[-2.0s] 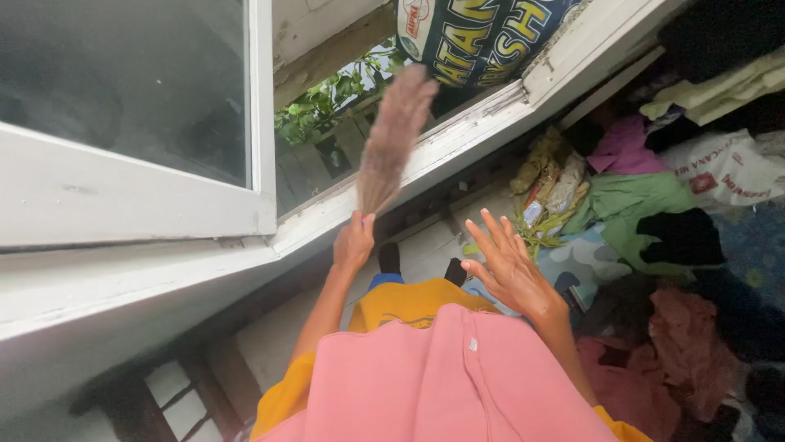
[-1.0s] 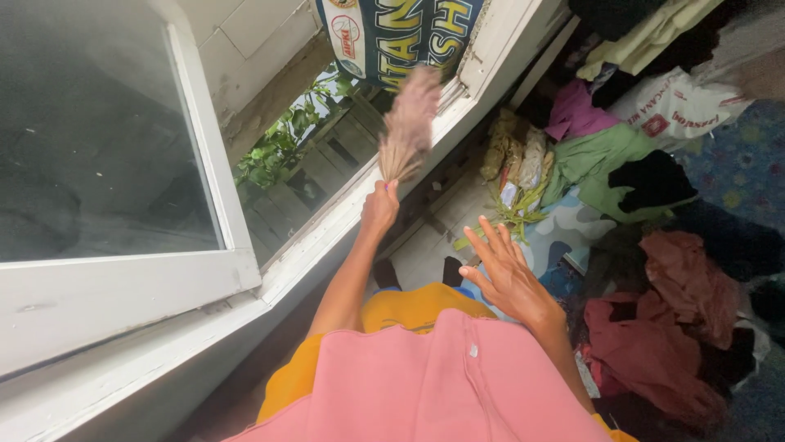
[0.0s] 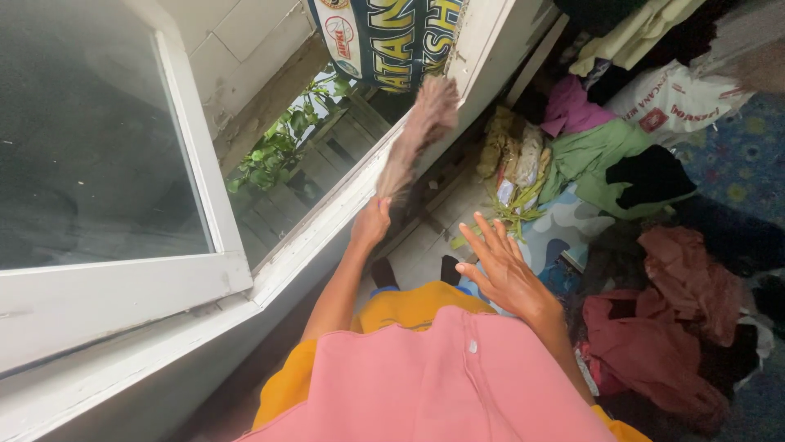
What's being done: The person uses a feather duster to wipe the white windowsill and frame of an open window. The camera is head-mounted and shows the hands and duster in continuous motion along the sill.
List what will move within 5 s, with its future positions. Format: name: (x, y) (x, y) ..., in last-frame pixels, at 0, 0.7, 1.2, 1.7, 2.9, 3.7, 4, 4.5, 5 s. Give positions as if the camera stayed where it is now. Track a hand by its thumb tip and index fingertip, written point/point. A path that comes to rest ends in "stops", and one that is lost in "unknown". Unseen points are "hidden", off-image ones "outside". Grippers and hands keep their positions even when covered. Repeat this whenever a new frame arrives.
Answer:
brown feather duster: (416, 139) (393, 154) (348, 176) (300, 203) (42, 340) (124, 183) (1, 147) (149, 127) (50, 18)
left hand: (389, 199)/(381, 208) (364, 222)/(352, 230) (331, 241)/(323, 249) (311, 260)/(311, 267) (182, 360)/(180, 366) (184, 259)/(189, 269) (86, 221)/(83, 224) (185, 185)/(192, 192) (89, 67)/(100, 79)
right hand: (460, 267)/(461, 228) (458, 266)/(457, 226) (443, 267)/(439, 227) (442, 254)/(429, 215) (430, 249)/(402, 215) (391, 248)/(369, 214) (383, 239)/(366, 201) (373, 228)/(365, 190) (378, 224)/(376, 186)

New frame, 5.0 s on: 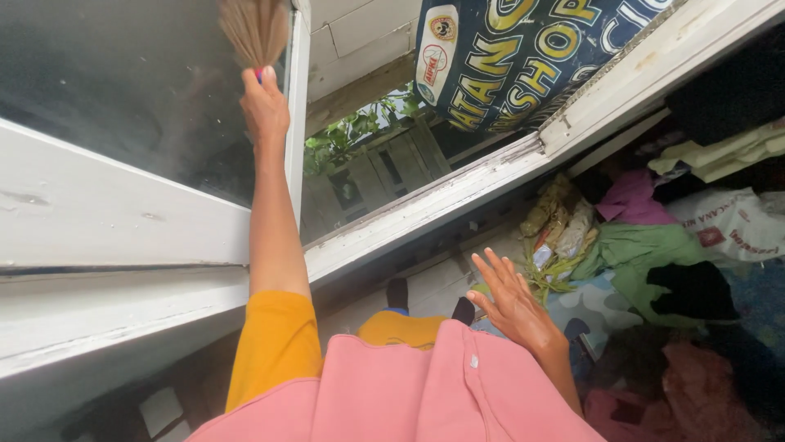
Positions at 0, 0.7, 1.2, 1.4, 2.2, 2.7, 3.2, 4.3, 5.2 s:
brown feather duster: (255, 22) (254, 93) (198, 149) (125, 215) (172, 333) (343, 316) (395, 276) (378, 220) (460, 209)
left hand: (265, 70)/(264, 80) (285, 190)/(290, 194) (251, 263)/(251, 258) (233, 305)/(220, 303) (293, 384)/(277, 386) (387, 370)/(384, 378) (397, 354)/(393, 356) (379, 282)/(375, 288) (437, 264)/(424, 268)
right hand: (472, 295)/(475, 257) (470, 303)/(469, 264) (472, 315)/(466, 275) (477, 322)/(466, 280) (507, 321)/(487, 281) (513, 322)/(492, 281) (512, 320)/(493, 280) (508, 313)/(500, 273) (557, 332)/(567, 292)

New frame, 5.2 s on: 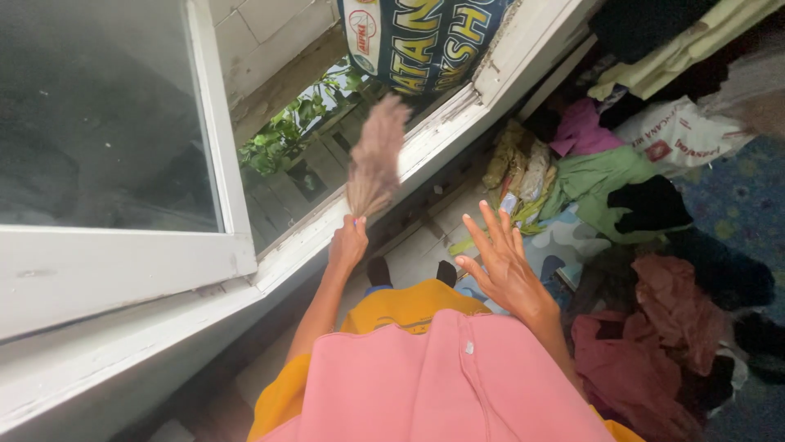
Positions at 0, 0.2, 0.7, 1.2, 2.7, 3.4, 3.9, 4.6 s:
brown feather duster: (375, 160) (420, 149) (437, 145) (421, 133) (498, 47) (512, 44) (436, 145) (393, 117)
left hand: (363, 220)/(354, 227) (384, 218)/(374, 222) (400, 198)/(389, 203) (404, 189)/(396, 195) (475, 121)/(472, 125) (467, 118)/(458, 115) (390, 181)/(377, 184) (388, 177)/(379, 183)
right hand: (460, 261)/(465, 220) (473, 268)/(481, 229) (487, 278)/(494, 241) stops

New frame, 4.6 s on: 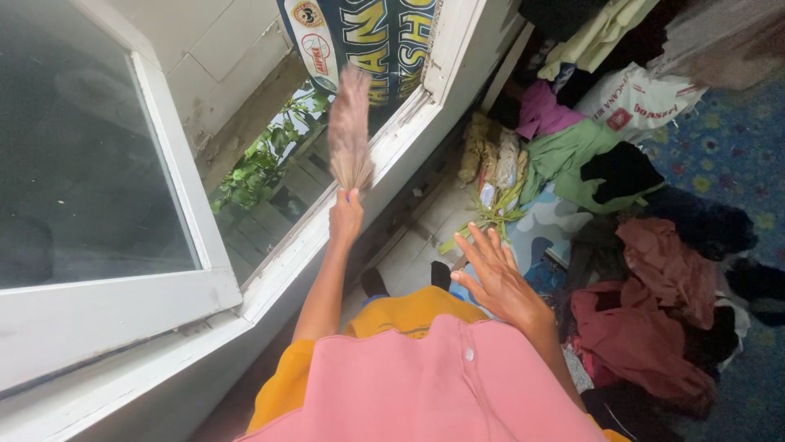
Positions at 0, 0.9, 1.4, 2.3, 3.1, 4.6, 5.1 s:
brown feather duster: (350, 133) (425, 61) (352, 133) (374, 139) (380, 156) (313, 193) (278, 228)
left hand: (355, 191)/(350, 198) (411, 136)/(415, 147) (360, 197)/(356, 205) (354, 213)/(345, 220) (350, 224)/(340, 227) (309, 249)/(304, 256) (300, 282)/(298, 289)
right hand: (456, 276)/(455, 238) (451, 278)/(451, 241) (451, 279)/(449, 241) (448, 275)/(444, 238) (443, 275)/(439, 238) (444, 275)/(439, 237) (450, 253)/(431, 217)

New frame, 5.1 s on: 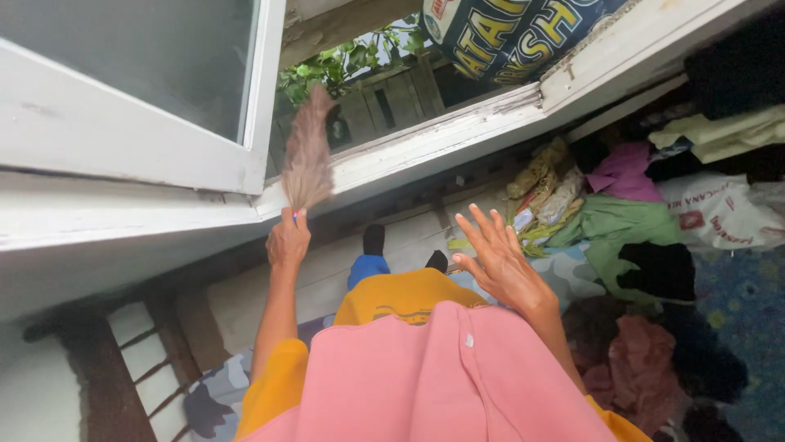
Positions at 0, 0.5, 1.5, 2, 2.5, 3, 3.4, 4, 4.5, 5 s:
brown feather duster: (308, 152) (289, 171) (332, 216) (152, 235) (293, 256) (172, 170) (259, 144) (264, 83) (241, 9) (226, 5)
left hand: (301, 212)/(295, 218) (306, 243)/(301, 251) (336, 302)/(333, 308) (276, 310)/(269, 310) (335, 312)/(333, 321) (248, 274)/(241, 278) (259, 217)/(254, 224) (264, 147)/(258, 155) (242, 89)/(238, 96) (242, 90)/(238, 98)
right hand: (457, 259)/(458, 219) (467, 268)/(462, 227) (464, 276)/(452, 234) (456, 271)/(443, 231) (457, 267)/(445, 227) (454, 268)/(443, 227) (447, 263)/(440, 221) (429, 243)/(432, 203) (415, 238)/(421, 201) (411, 241)/(419, 203)

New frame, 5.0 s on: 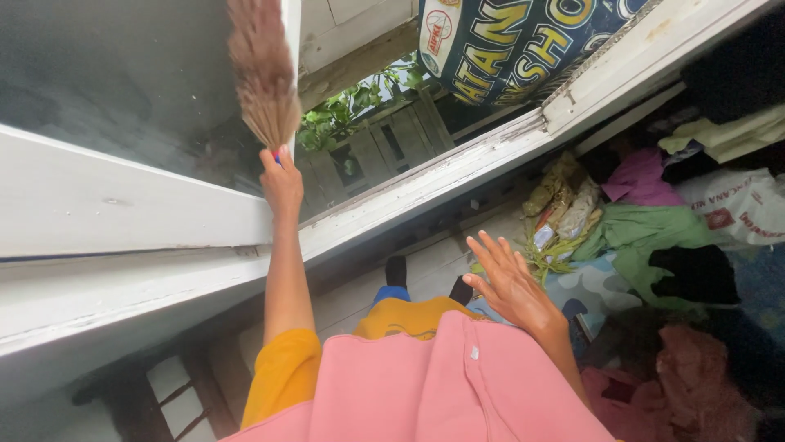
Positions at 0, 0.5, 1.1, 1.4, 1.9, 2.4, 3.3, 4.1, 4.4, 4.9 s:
brown feather duster: (264, 74) (186, 111) (289, 200) (250, 172) (359, 194) (428, 166) (517, 167) (568, 144) (497, 177) (413, 187)
left hand: (282, 148)/(276, 155) (222, 212)/(220, 204) (296, 285)/(291, 285) (285, 270)/(277, 271) (353, 253)/(348, 258) (409, 227)/(398, 229) (465, 218)/(451, 219) (516, 224)/(504, 228) (455, 235)/(445, 236) (375, 260)/(363, 262)
right hand: (467, 279)/(468, 241) (467, 278)/(461, 239) (481, 293)/(470, 253) (485, 297)/(475, 256) (499, 297)/(494, 258) (514, 311)/(513, 271) (539, 338)/(549, 302) (544, 341)/(554, 305) (551, 340)/(559, 302) (549, 321)/(550, 281)

